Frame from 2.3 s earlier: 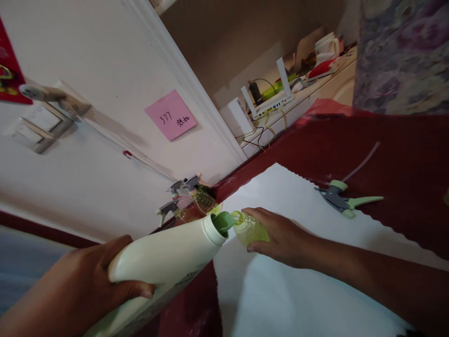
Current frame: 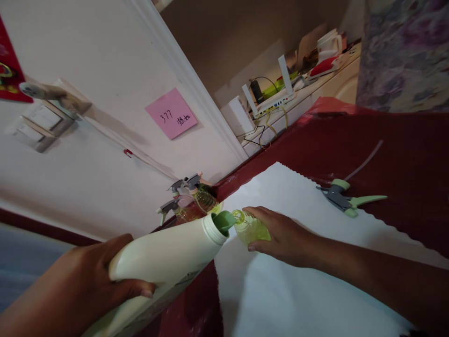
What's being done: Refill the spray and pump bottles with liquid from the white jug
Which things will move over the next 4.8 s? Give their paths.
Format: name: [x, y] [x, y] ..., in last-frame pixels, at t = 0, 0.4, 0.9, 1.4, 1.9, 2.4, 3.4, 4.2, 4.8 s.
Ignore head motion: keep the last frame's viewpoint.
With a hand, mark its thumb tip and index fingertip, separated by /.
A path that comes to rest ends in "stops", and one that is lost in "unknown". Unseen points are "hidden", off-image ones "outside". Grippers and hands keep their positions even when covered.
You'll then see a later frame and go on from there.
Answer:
white jug with green spout: [166, 260] [166, 260] [165, 261] [165, 261] [165, 261] [165, 262] [169, 283] [192, 220] [206, 242]
small yellow spray bottle: [251, 229] [251, 230] [251, 229] [252, 229] [251, 229] [251, 229] [253, 231] [261, 215] [262, 214]
left hand: [149, 276]/[141, 264] [152, 273]/[139, 262] [149, 274]/[139, 259] [150, 273]/[139, 258] [147, 274]/[139, 260] [145, 273]/[141, 259] [161, 289]/[155, 273] [162, 259]/[157, 234] [192, 271]/[181, 256]

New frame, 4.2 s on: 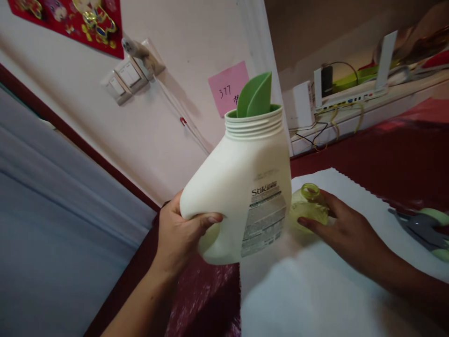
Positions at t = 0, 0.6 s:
white jug with green spout: [244, 192] [248, 217]
left hand: [215, 216]/[208, 195] [231, 237]/[220, 221]

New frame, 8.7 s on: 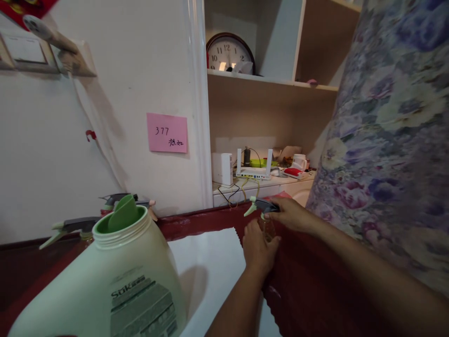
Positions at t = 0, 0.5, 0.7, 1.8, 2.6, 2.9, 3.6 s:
left hand: [276, 238]/[264, 224] [271, 238]/[256, 212] [273, 237]/[259, 213] [268, 213]/[265, 210] [266, 214]/[265, 214] [267, 215]/[262, 210] [266, 214]/[265, 214]
right hand: [264, 215]/[263, 214] [260, 211]/[268, 213] [263, 209]/[268, 207] [270, 205]/[261, 209] [262, 207]/[257, 207] stops

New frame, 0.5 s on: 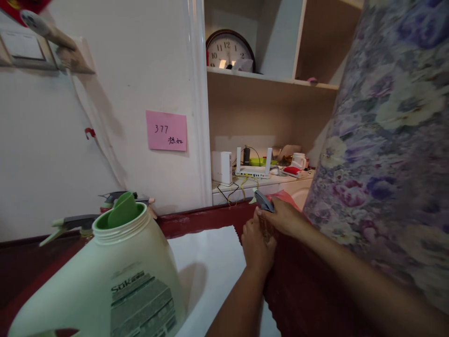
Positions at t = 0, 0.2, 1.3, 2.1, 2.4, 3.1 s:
left hand: [270, 236]/[256, 210] [272, 235]/[259, 211] [268, 211]/[265, 208] stops
right hand: [260, 210]/[267, 211] [262, 208]/[268, 205] [270, 204]/[260, 207] [262, 205]/[257, 205] stops

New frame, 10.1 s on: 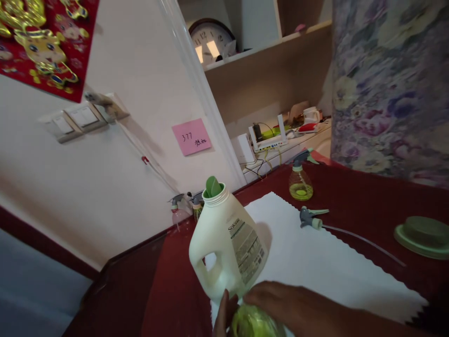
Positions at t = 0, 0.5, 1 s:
round yellowish clear bottle: [254, 322] [269, 255] [280, 207]

